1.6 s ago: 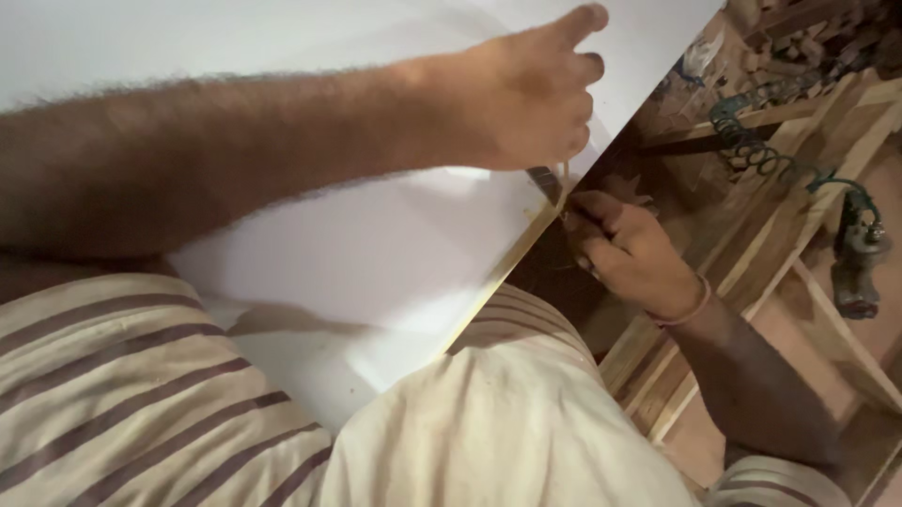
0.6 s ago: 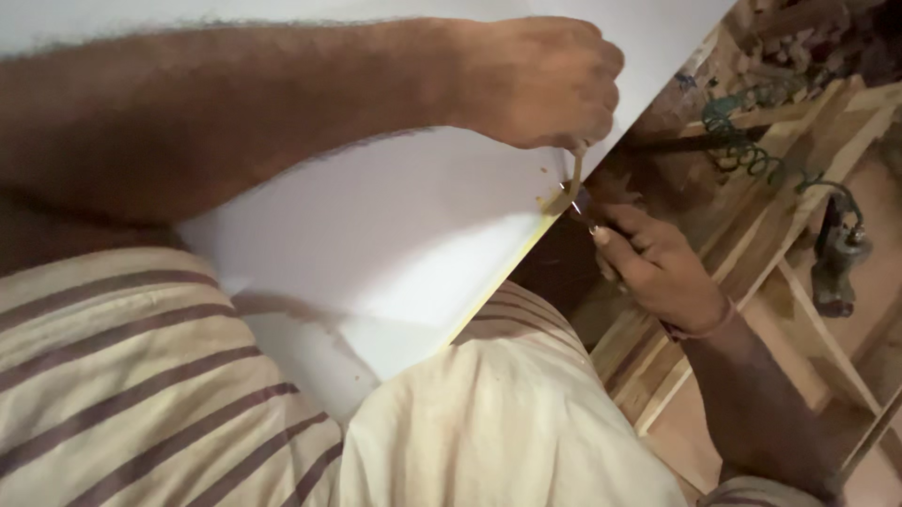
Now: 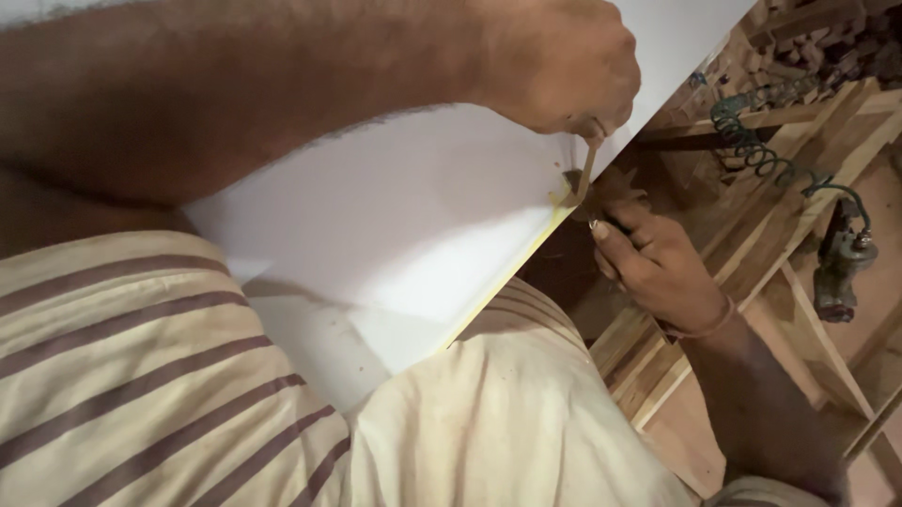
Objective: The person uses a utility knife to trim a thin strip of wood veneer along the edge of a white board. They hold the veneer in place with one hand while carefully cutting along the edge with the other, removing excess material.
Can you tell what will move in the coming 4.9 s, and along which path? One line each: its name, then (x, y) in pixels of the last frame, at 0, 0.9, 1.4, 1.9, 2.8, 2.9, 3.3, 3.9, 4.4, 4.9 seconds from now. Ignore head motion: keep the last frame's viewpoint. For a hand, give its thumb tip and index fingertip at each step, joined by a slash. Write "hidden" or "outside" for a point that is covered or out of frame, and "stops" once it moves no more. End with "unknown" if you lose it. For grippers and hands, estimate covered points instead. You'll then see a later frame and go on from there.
utility knife: (602, 231) (575, 226) (584, 242) (579, 244) (556, 240) (557, 238) (561, 238) (572, 255) (544, 260) (534, 264)
thin curled veneer strip: (591, 149) (590, 135) (577, 163) (578, 166) (557, 176) (554, 175) (541, 171) (547, 171) (538, 185) (484, 166)
left hand: (589, 136)/(585, 117) (572, 136)/(604, 132) (570, 155)/(558, 136) (566, 150)/(565, 131) (547, 157)/(543, 152) (540, 160)/(532, 151) (536, 163)/(528, 142) (536, 152)/(534, 134) (544, 147)/(542, 135) (472, 145)/(511, 118)
right hand: (596, 229)/(586, 236) (570, 225)/(555, 228) (580, 238)/(563, 236) (574, 247)/(555, 235) (559, 250)/(541, 246) (556, 244)/(544, 247) (555, 242)/(550, 258) (567, 260)/(553, 259) (535, 263)/(538, 280) (518, 267)/(520, 285)

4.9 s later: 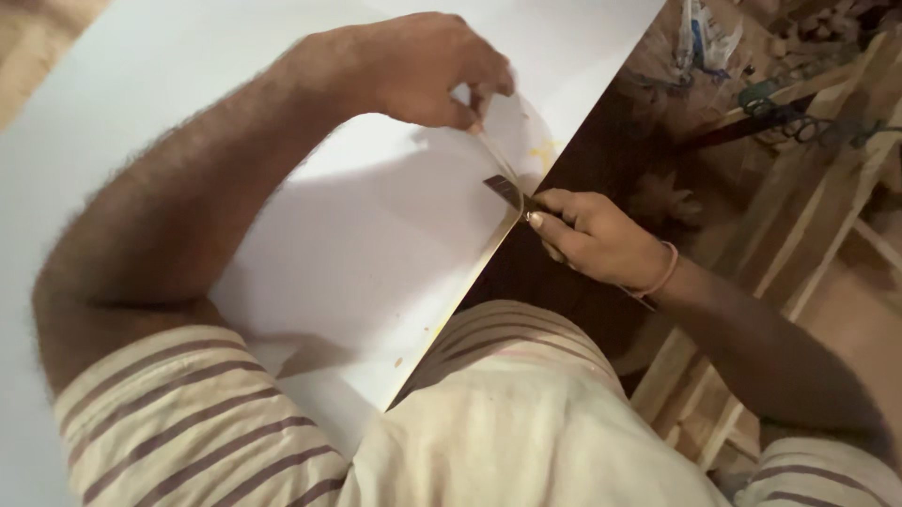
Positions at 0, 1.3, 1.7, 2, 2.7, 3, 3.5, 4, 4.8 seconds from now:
utility knife: (541, 215) (594, 146) (584, 151) (587, 152) (586, 147) (585, 148) (583, 154) (586, 141) (597, 156)
thin curled veneer strip: (482, 139) (465, 133) (472, 128) (474, 126) (471, 122) (471, 120) (472, 119) (473, 118) (473, 129)
left hand: (468, 123)/(496, 98) (444, 121)/(440, 112) (453, 114)/(460, 93) (454, 119)/(458, 98) (456, 118)/(456, 100) (456, 113)/(453, 99) (453, 113)/(451, 95) (457, 115)/(454, 94) (465, 123)/(452, 94)
right hand: (528, 220)/(534, 238) (586, 144)/(589, 170) (578, 145)/(579, 168) (578, 148)/(578, 171) (573, 153)/(578, 177) (573, 153)/(578, 180) (572, 153)/(573, 176) (574, 147)/(575, 169) (591, 157)/(580, 174)

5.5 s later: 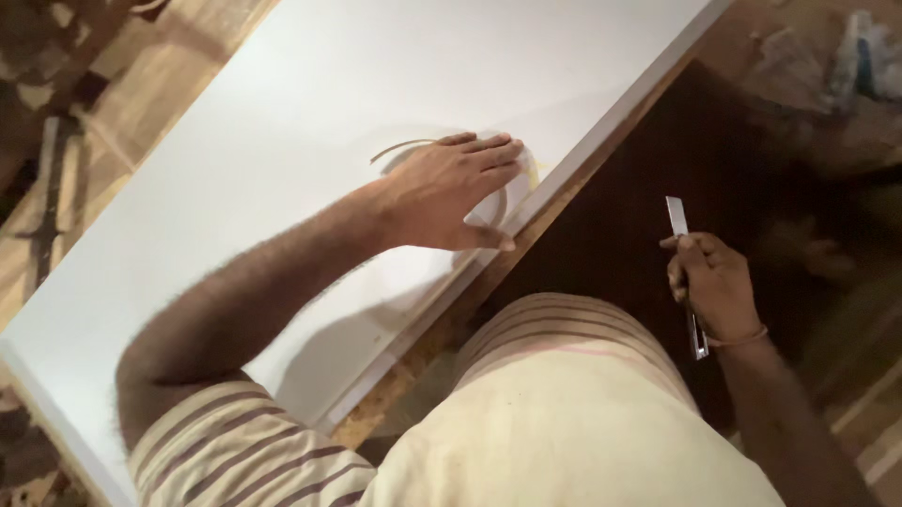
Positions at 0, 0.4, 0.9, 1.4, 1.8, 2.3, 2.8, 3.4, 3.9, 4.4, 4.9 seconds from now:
utility knife: (685, 256) (706, 246) (689, 243) (711, 242) (708, 248) (700, 248) (698, 250) (703, 244) (654, 227) (580, 211) (564, 204)
thin curled veneer strip: (486, 152) (479, 138) (519, 144) (499, 123) (510, 125) (512, 124) (512, 124) (519, 118) (503, 160) (501, 174) (506, 173)
left hand: (508, 250)/(515, 164) (511, 181)/(468, 105) (564, 203)/(484, 113) (535, 159)/(450, 79) (538, 167)/(461, 99) (480, 141)/(467, 105) (484, 139)/(465, 98) (515, 155)/(545, 107) (493, 158)/(499, 150) (498, 184)/(490, 173) (495, 175)/(484, 166)
right hand: (682, 241)/(665, 250) (702, 233)/(686, 243) (684, 236)/(670, 244) (705, 236)/(692, 244) (701, 242)/(688, 250) (692, 246)/(681, 253) (693, 246)/(680, 253) (699, 241)/(687, 234) (643, 221)/(636, 209) (567, 203)/(576, 200) (547, 201)/(558, 195)

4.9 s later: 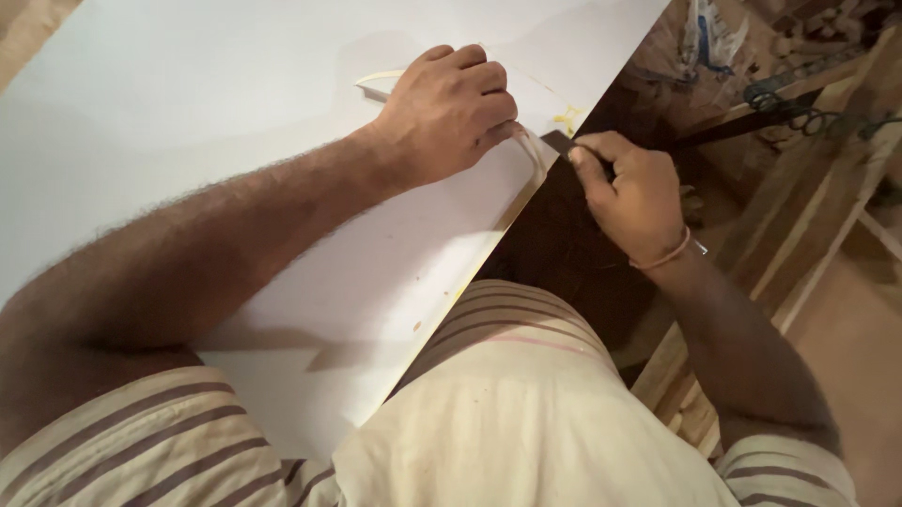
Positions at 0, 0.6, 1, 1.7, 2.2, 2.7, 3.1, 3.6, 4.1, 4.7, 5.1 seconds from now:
utility knife: (586, 158) (593, 154) (584, 169) (588, 156) (578, 165) (566, 172) (573, 166) (564, 179) (558, 182) (545, 204) (525, 236)
thin curled veneer strip: (516, 127) (516, 127) (517, 129) (518, 128) (514, 129) (516, 130) (514, 127) (521, 122) (519, 122) (519, 113) (519, 103)
left hand: (514, 129)/(499, 119) (513, 131)/(499, 122) (514, 130)/(501, 121) (520, 130)/(505, 123) (512, 130)/(502, 122) (514, 129)/(501, 121) (517, 128)/(504, 121) (517, 124)/(505, 114) (515, 121)/(504, 112) (517, 111)/(503, 105) (521, 100)/(501, 95)
right hand: (571, 155)/(576, 149) (574, 161)/(576, 155) (574, 158)/(575, 153) (570, 161)/(575, 155) (565, 158)/(570, 152) (558, 164)/(559, 158) (560, 172)/(560, 164) (551, 176)/(550, 169) (548, 183)/(547, 178) (536, 203)/(530, 189) (511, 234)/(513, 228)

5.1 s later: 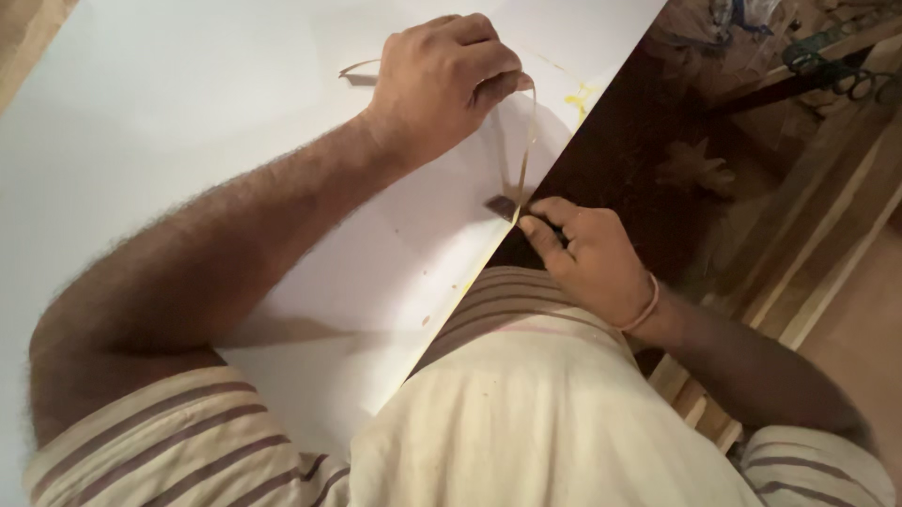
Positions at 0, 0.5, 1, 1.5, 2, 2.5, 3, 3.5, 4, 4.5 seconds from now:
utility knife: (536, 224) (577, 183) (640, 195) (678, 159) (687, 136) (686, 99) outside outside outside outside
thin curled veneer strip: (527, 82) (468, 146) (444, 132) (464, 70) (472, 82) (474, 46) (467, 43) (465, 35) (461, 51) (464, 62)
left hand: (528, 79)/(507, 75) (485, 63)/(457, 74) (425, 95)/(391, 97) (584, 193)/(540, 75) (601, 224)/(578, 109) (604, 200)/(585, 74) (571, 119)/(576, 74) (573, 122)/(583, 28) (573, 127)/(580, 79) (564, 135)/(547, 80)
right hand: (520, 222)/(523, 215) (566, 177)/(566, 179) (633, 185)/(625, 189) (674, 149)/(663, 154) (681, 127)/(671, 133) (681, 87)/(665, 93) outside outside outside outside

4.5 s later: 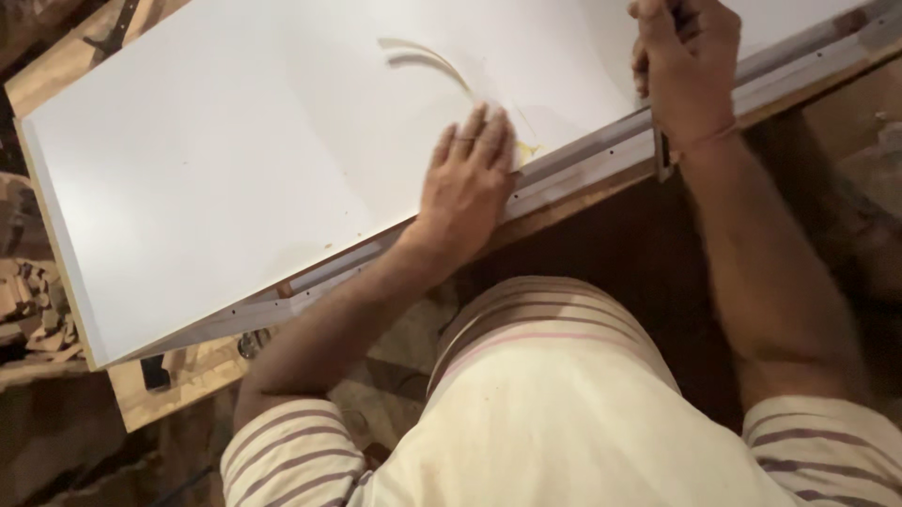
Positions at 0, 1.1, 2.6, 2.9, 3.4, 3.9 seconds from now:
utility knife: (657, 73) (656, 64) (663, 74) (669, 63) (672, 59) (655, 64)
left hand: (507, 172)/(507, 120) (519, 170)/(533, 141) (529, 163)/(531, 149) (533, 163)/(535, 155) (538, 170)/(542, 159) (549, 153)/(542, 146)
right hand: outside/(633, 31) (648, 4)/(639, 32) (636, 37)/(627, 53) (644, 9)/(632, 39) (652, 11)/(631, 43) (633, 40)/(614, 53)

